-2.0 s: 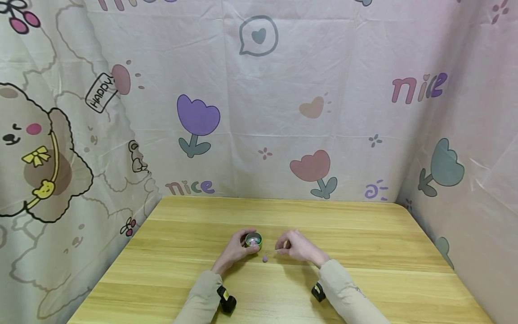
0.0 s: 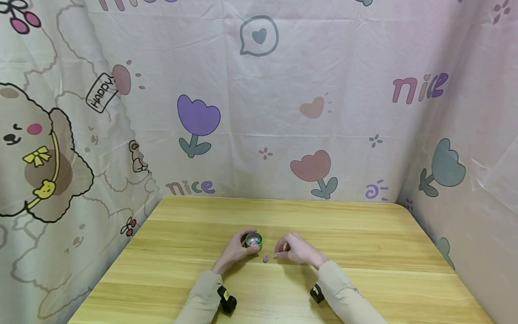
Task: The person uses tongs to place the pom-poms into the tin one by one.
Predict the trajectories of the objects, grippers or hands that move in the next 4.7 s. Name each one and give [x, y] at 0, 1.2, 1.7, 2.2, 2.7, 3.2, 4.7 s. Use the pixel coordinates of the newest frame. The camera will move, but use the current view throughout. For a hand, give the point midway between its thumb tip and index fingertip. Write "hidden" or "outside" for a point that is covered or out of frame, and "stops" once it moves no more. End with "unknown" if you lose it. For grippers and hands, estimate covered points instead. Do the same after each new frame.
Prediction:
small gold tongs: [275, 255] [275, 254] [275, 255] [274, 249] [271, 239] [267, 236] [266, 238]
purple pom-pom: [265, 259] [266, 259] [265, 258] [263, 252] [260, 239] [256, 236] hidden
right hand: [272, 258] [271, 259] [271, 258] [271, 253] [268, 244] [263, 240] [263, 242]

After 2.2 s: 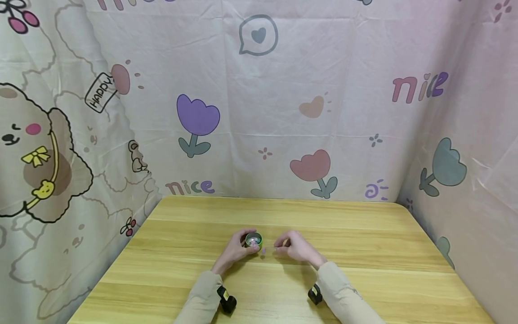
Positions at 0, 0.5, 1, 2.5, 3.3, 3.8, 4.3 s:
small gold tongs: [274, 249] [271, 238] [267, 236] [266, 238] [279, 232] [296, 234] [298, 241]
purple pom-pom: [263, 252] [260, 238] [255, 236] hidden hidden hidden hidden
right hand: [270, 253] [268, 244] [263, 240] [262, 242] [276, 237] [294, 241] [297, 245]

